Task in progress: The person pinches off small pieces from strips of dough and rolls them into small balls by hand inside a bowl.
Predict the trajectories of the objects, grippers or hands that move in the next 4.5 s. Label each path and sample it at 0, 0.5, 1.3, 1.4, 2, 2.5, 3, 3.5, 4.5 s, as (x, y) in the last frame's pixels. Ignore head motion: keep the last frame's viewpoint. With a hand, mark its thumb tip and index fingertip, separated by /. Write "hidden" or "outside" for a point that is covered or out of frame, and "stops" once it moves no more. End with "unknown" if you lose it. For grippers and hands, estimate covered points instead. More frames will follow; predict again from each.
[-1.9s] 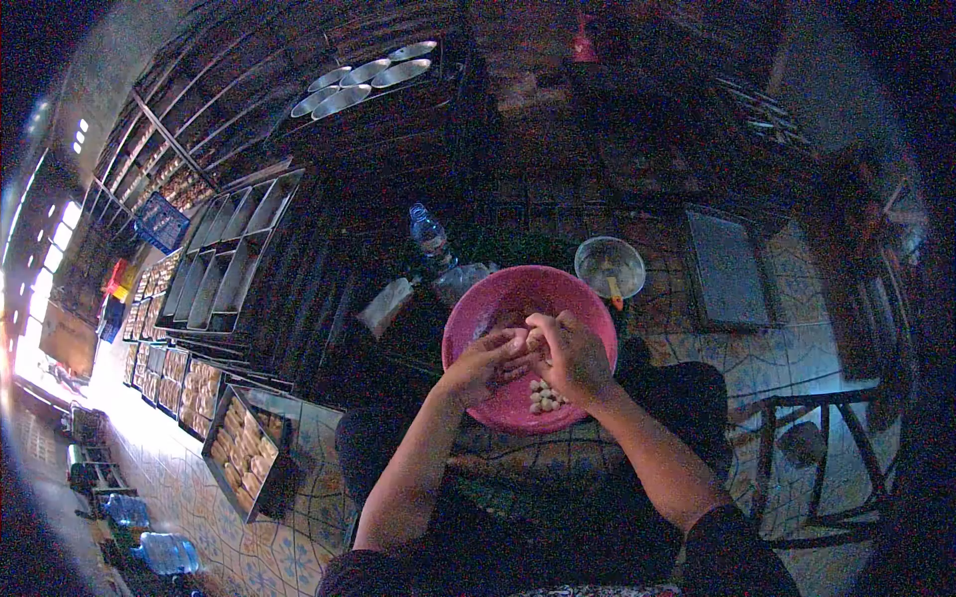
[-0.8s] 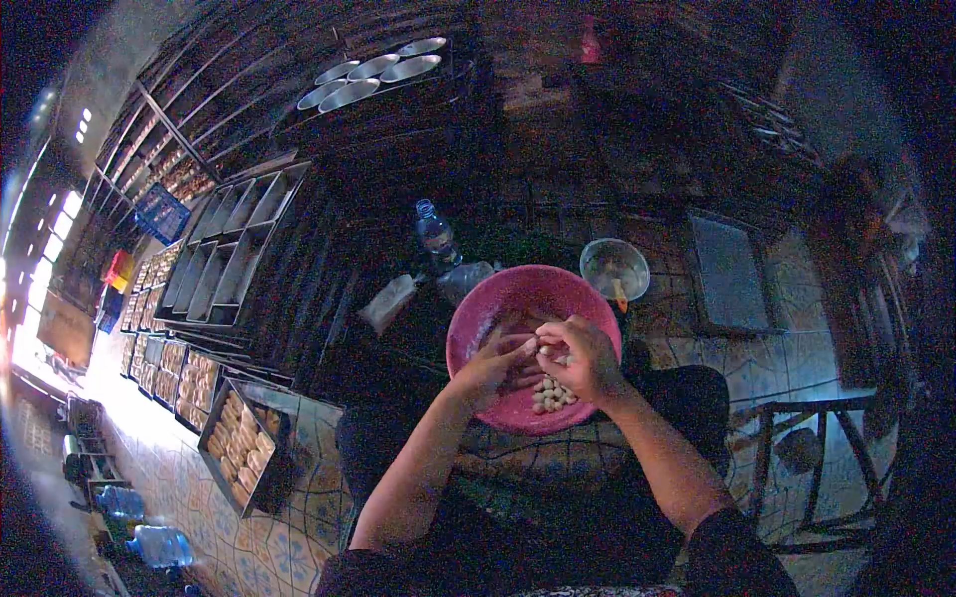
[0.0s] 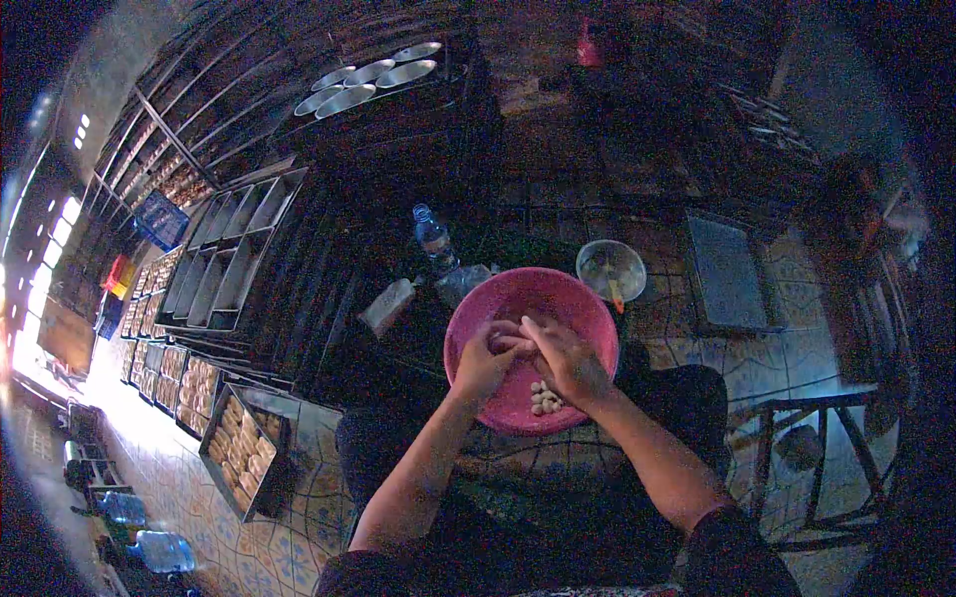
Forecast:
small piece of pale dough: (530, 343) (533, 339) (530, 337) (531, 338) (533, 344) (567, 339) (561, 356) (565, 364) (536, 354)
left hand: (525, 341)/(518, 328) (526, 336)/(522, 329) (523, 335)/(529, 334) (524, 337)/(528, 339) (522, 339)/(523, 336) (517, 359)/(518, 337) (515, 356)/(515, 348) (520, 344)/(514, 337) (531, 353)/(525, 350)
right hand: (532, 351)/(527, 317) (533, 349)/(538, 314) (539, 343)/(541, 321) (538, 345)/(539, 322) (539, 351)/(535, 323) (553, 336)/(568, 334) (545, 356)/(555, 354) (557, 358)/(554, 350) (542, 369)/(541, 344)

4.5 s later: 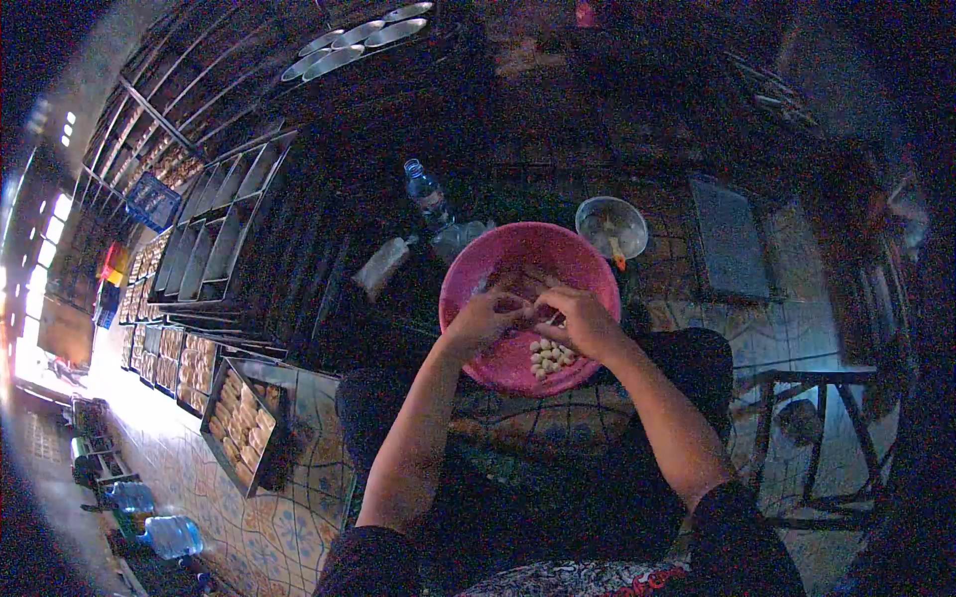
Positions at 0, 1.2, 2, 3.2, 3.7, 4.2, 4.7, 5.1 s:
small piece of pale dough: (535, 310) (559, 293) (530, 304) (530, 303) (521, 295) (532, 300) (523, 295) (528, 292)
left hand: (530, 310)/(523, 307) (485, 309)/(490, 299) (524, 308)/(522, 300) (521, 294)/(516, 291) (508, 291)/(511, 292) (517, 299)/(509, 285) (517, 293)/(504, 279) (528, 293)/(511, 280)
right hand: (541, 326)/(539, 300) (552, 292)/(557, 294) (534, 308)/(535, 285) (532, 305)/(542, 270) (528, 301)/(532, 288) (535, 305)/(535, 290) (531, 299)/(529, 286) (541, 297)/(539, 275)

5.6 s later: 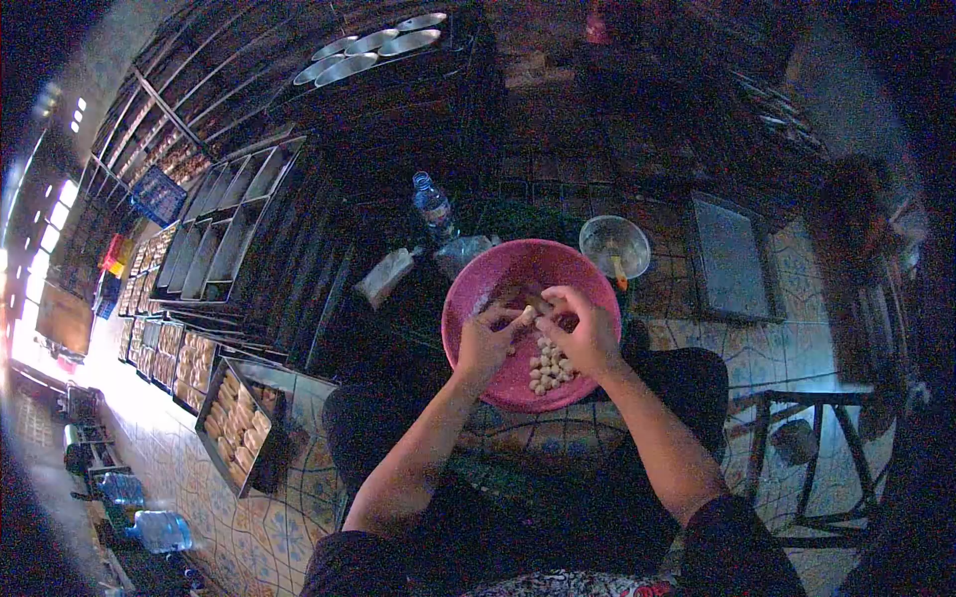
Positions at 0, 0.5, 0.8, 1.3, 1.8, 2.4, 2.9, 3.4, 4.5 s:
small piece of pale dough: (530, 312) (523, 318) (527, 319) (522, 324) (525, 323) (520, 324) (527, 325) (532, 324) (544, 341)
left hand: (528, 312)/(528, 317) (518, 317)/(512, 298) (523, 322)/(518, 297) (518, 314)/(509, 303) (520, 319)/(512, 306) (516, 323)/(514, 312) (519, 324)/(514, 304) (517, 318)/(518, 314) (521, 323)/(519, 316)
right hand: (543, 319)/(545, 288) (532, 323)/(535, 279) (534, 323)/(535, 278) (530, 336)/(529, 304) (525, 338)/(526, 305) (530, 327)/(527, 295) (530, 321)/(548, 293) (537, 315)/(540, 299) (544, 356)/(541, 348)

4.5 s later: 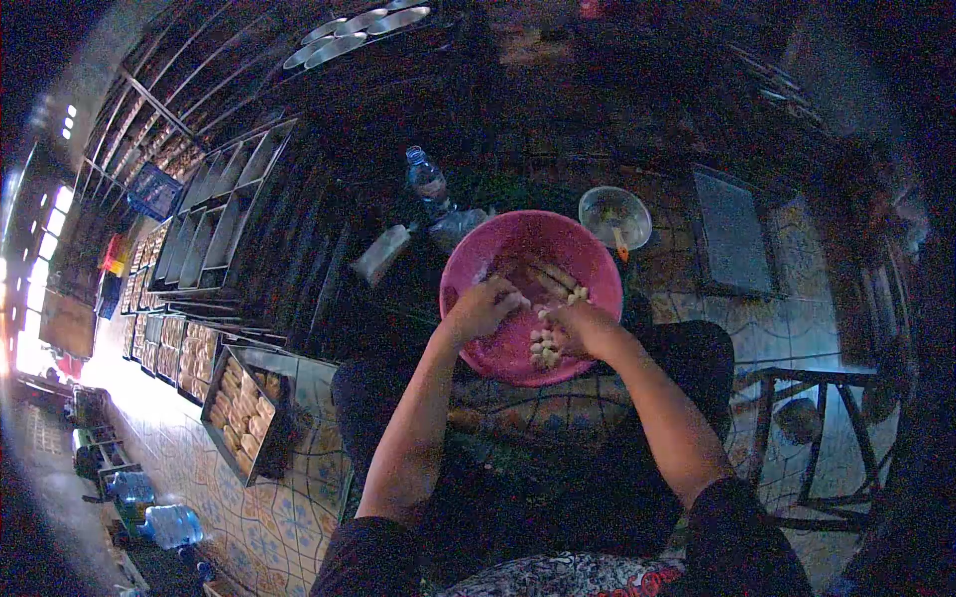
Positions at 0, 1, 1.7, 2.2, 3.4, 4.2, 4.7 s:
small piece of pale dough: (544, 313) (533, 305) (555, 282) (542, 287) (535, 263) (546, 271) (535, 268)
left hand: (520, 295)/(518, 288) (523, 303)/(519, 296) (495, 297)/(496, 285) (523, 286)/(525, 276) (529, 262)/(527, 259) (536, 275)/(535, 263) (527, 265)/(523, 267)
right hand: (545, 329)/(542, 321) (537, 311)/(541, 298) (555, 279)/(552, 275) (545, 285)/(551, 272) (540, 261)/(542, 251) (546, 278)/(547, 264) (540, 274)/(543, 260)

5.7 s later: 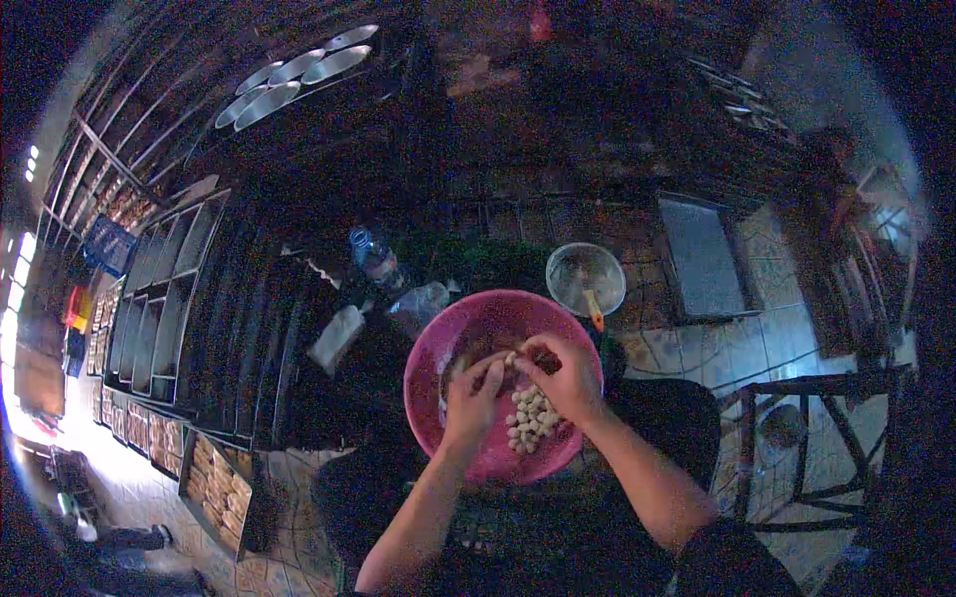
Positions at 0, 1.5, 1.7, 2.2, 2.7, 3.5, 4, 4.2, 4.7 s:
small piece of pale dough: (511, 358) (494, 380) (487, 377) (488, 367) (485, 376) (497, 357) (496, 367) (484, 367) (488, 388)
left hand: (505, 362)/(509, 355) (491, 379)/(489, 372) (480, 372)/(475, 368) (487, 369)/(480, 359) (480, 372)/(473, 358) (484, 364)/(479, 353) (494, 373)/(488, 362) (477, 363)/(469, 353) (475, 375)/(473, 370)
right hand: (521, 362)/(522, 343) (498, 382)/(501, 363) (490, 386)/(493, 370) (498, 368)/(498, 342) (493, 380)/(483, 349) (505, 361)/(501, 358) (504, 364)/(508, 352) (496, 368)/(496, 349) (494, 399)/(496, 385)

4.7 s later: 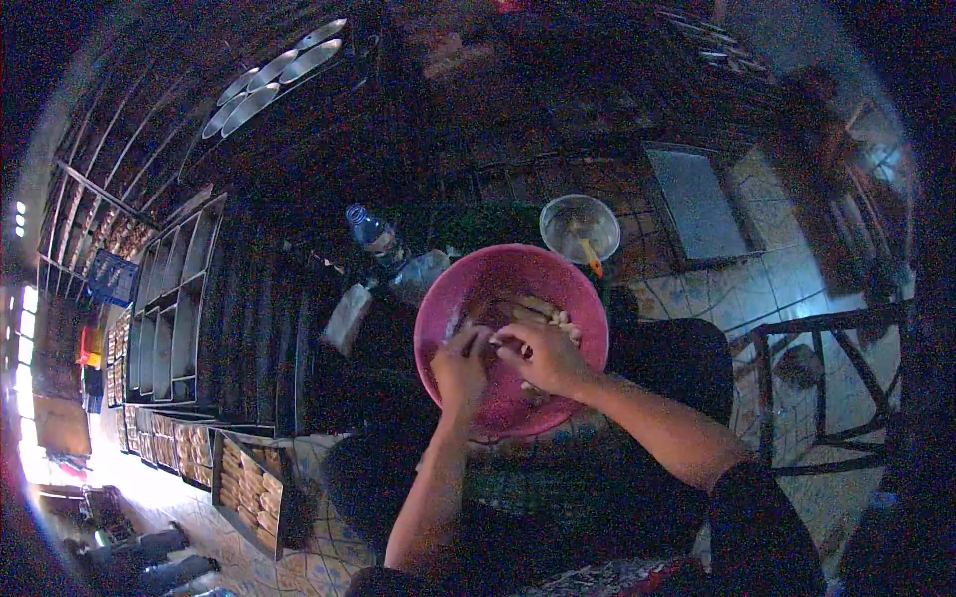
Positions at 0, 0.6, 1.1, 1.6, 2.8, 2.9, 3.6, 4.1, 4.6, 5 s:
small piece of pale dough: (494, 339) (494, 345) (487, 350) (529, 345) (503, 392) (507, 395) (510, 389) (512, 385) (527, 373) (513, 370)
left hand: (482, 328)/(479, 325) (487, 341)/(489, 341) (483, 348)/(479, 340) (467, 360)/(467, 339) (502, 392)/(489, 380) (501, 396)/(491, 385) (501, 392)/(492, 380) (502, 390)/(497, 377) (476, 377)/(476, 356) (504, 380)/(501, 359)
right hand: (501, 348)/(502, 335) (500, 354)/(501, 338) (502, 360)/(501, 352) (521, 344)/(522, 328) (522, 410)/(506, 384) (517, 407)/(515, 389) (514, 394)/(505, 374) (516, 386)/(523, 376) (523, 371)/(517, 357) (520, 372)/(511, 354)

